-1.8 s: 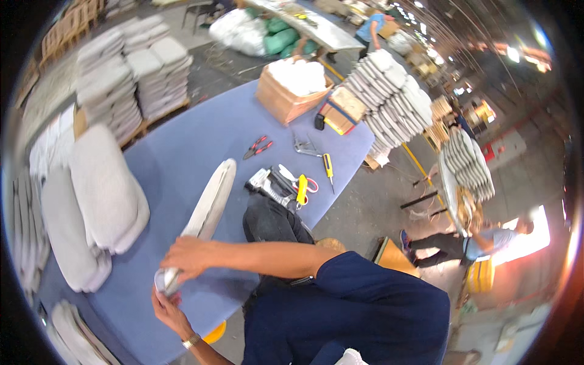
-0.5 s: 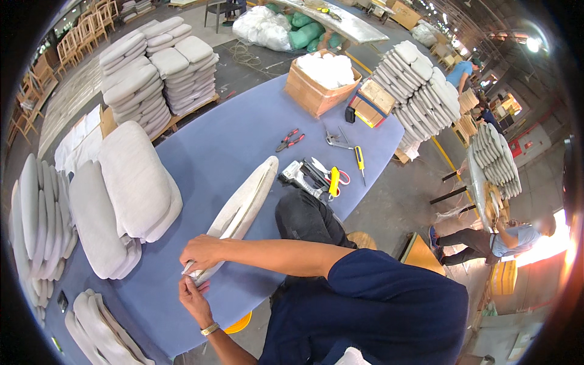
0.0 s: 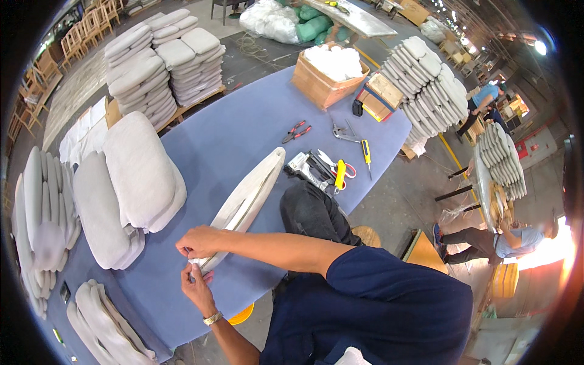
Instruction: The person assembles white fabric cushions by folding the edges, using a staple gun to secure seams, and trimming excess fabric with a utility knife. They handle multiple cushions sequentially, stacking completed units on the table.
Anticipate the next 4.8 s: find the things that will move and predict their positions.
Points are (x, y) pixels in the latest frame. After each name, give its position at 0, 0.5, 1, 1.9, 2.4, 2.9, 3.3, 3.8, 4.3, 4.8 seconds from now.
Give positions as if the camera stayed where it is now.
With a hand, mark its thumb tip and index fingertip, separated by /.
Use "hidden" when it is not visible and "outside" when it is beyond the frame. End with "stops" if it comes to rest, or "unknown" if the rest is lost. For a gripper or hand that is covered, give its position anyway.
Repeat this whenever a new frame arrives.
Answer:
white fabric cushion: (241, 208) (240, 213) (242, 215) (253, 225) (247, 222) (250, 222) (238, 221) (237, 219) (244, 223) (247, 233)
left hand: (192, 267)/(195, 264) (195, 267)/(201, 267) (197, 272)/(203, 271) (199, 287)/(202, 280) (199, 287)/(203, 279) (199, 289)/(204, 281) (192, 281)/(200, 273) (193, 274)/(198, 271) (200, 284)/(203, 278) (203, 292)/(209, 283)
right hand: (191, 259)/(189, 256) (208, 268)/(200, 260) (205, 268)/(205, 261) (211, 282)/(209, 275) (204, 277)/(203, 274) (208, 277)/(204, 274) (207, 274)/(207, 270) (197, 271)/(201, 266) (211, 276)/(205, 271) (214, 279)/(204, 278)

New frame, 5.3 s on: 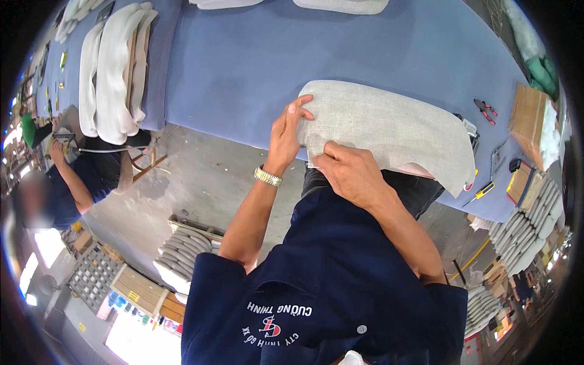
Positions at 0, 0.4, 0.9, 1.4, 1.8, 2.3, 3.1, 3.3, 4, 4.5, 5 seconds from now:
white fabric cushion: (385, 130) (386, 139) (385, 141) (391, 139) (357, 122) (306, 127) (430, 86) (425, 90) (425, 85) (419, 87) (422, 91)
yellow utility knife: (467, 180) (467, 180) (467, 180) (467, 180) (467, 180) (467, 180) (467, 180) (467, 180) (467, 180) (451, 187) (481, 190)
left hand: (290, 104)/(312, 118) (295, 112)/(314, 125) (302, 105)/(299, 101) (297, 88)/(303, 96) (200, 46)/(241, 39) (239, 115)/(259, 103) (444, 157)/(439, 79) (406, 148)/(412, 98) (378, 133)/(372, 91) (374, 129)/(371, 87) (383, 138)/(375, 94)
right hand: (322, 166)/(321, 162) (322, 177)/(322, 174) (459, 141)/(469, 135) (469, 152)/(472, 145) (454, 199)/(435, 186) (358, 145)/(363, 126) (412, 122)/(395, 112) (417, 124)/(401, 112) (442, 157)/(450, 149) (440, 186)/(447, 177) (474, 185)/(477, 189)

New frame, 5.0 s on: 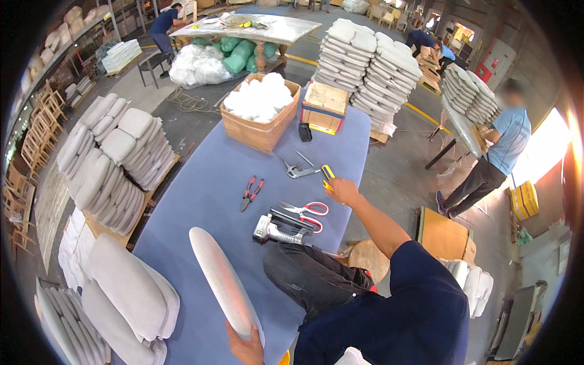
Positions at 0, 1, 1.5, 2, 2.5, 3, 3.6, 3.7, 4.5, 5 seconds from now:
white fabric cushion: (226, 285) (242, 321) (238, 306) (246, 308) (260, 305) (266, 304) (253, 309) (247, 311) (255, 327) (223, 338)
left hand: (256, 324)/(228, 320) (269, 361)/(240, 351) (247, 311)/(216, 304) (271, 351)/(244, 346) (276, 352)/(267, 352) (265, 353)/(264, 354) (246, 360)/(237, 362) (238, 363)/(229, 364) outside outside
right hand: (326, 193)/(330, 184) (210, 289)/(213, 284) (207, 285)/(210, 282) (217, 266)/(220, 262) (235, 252)/(234, 245) (259, 243)/(256, 241) (261, 249)/(255, 246) (259, 253)/(255, 249) (261, 290)/(269, 284) (284, 291)/(273, 285)

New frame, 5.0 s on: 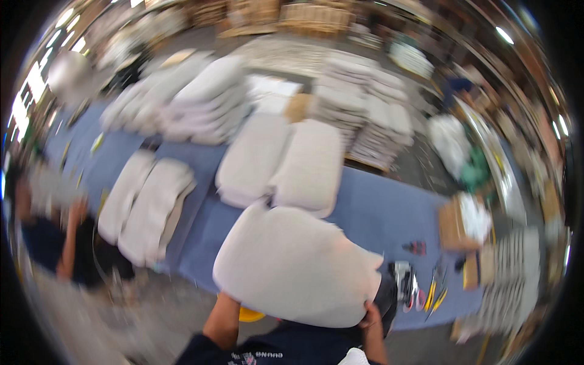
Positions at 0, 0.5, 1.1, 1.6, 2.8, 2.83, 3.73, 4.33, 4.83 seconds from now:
white fabric cushion: (297, 266) (281, 277) (265, 233) (259, 204) (141, 180) (145, 176) stops
left hand: (238, 239)/(262, 236) (239, 264)/(255, 262) (229, 256)/(229, 249) (187, 272)/(200, 282) (196, 277)/(205, 287) (195, 276)/(205, 285) (187, 275)/(201, 289) (184, 273)/(192, 285) (244, 276)/(230, 268)
right hand: (364, 304)/(356, 295) (349, 305)/(342, 300) (340, 303)/(324, 287) (336, 280)/(321, 262) (180, 192)/(188, 185) (179, 193)/(188, 186) (293, 284)/(296, 281) (331, 288)/(333, 283) (375, 292)/(382, 284)

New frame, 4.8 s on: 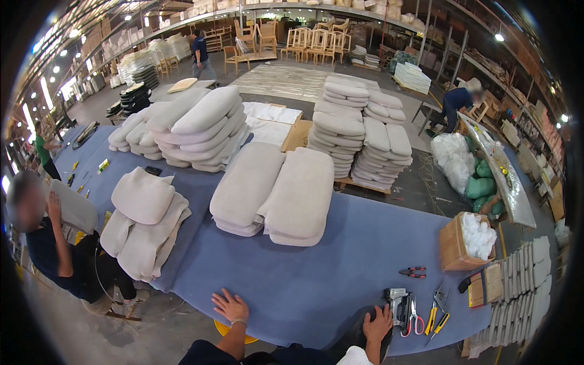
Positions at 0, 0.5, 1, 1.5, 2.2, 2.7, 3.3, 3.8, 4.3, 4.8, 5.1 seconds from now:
left hand: (237, 297)/(223, 289) (250, 300)/(238, 289) stops
right hand: (369, 316)/(377, 308) (371, 313)/(376, 307) (373, 310)/(378, 304) (377, 308)/(380, 303) (377, 309)/(382, 304) (377, 310)/(381, 305) (377, 309)/(382, 305) (377, 309)/(381, 305) (377, 309)/(382, 305) (392, 309)/(399, 305) (392, 314)/(402, 309)

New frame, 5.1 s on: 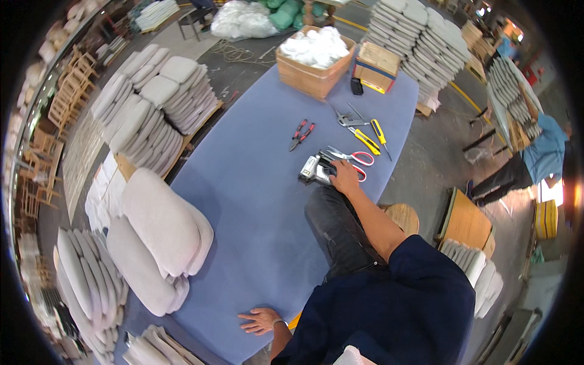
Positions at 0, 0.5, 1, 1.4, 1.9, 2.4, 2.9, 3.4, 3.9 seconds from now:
white fabric cushion: (161, 219) (161, 219) (161, 219) (161, 219) (161, 219) (161, 219) (161, 219) (159, 221) (145, 211)
red and white scissors: (352, 160) (351, 159) (355, 165) (355, 145) (353, 129) (333, 126) stops
right hand: (331, 177)/(333, 164) (350, 175)/(350, 163) (361, 172)/(358, 158) (372, 152)/(371, 144) (361, 135)/(361, 122) (324, 164)/(324, 157) (278, 183)/(276, 177) (207, 246)/(182, 243) (178, 223)/(155, 214)

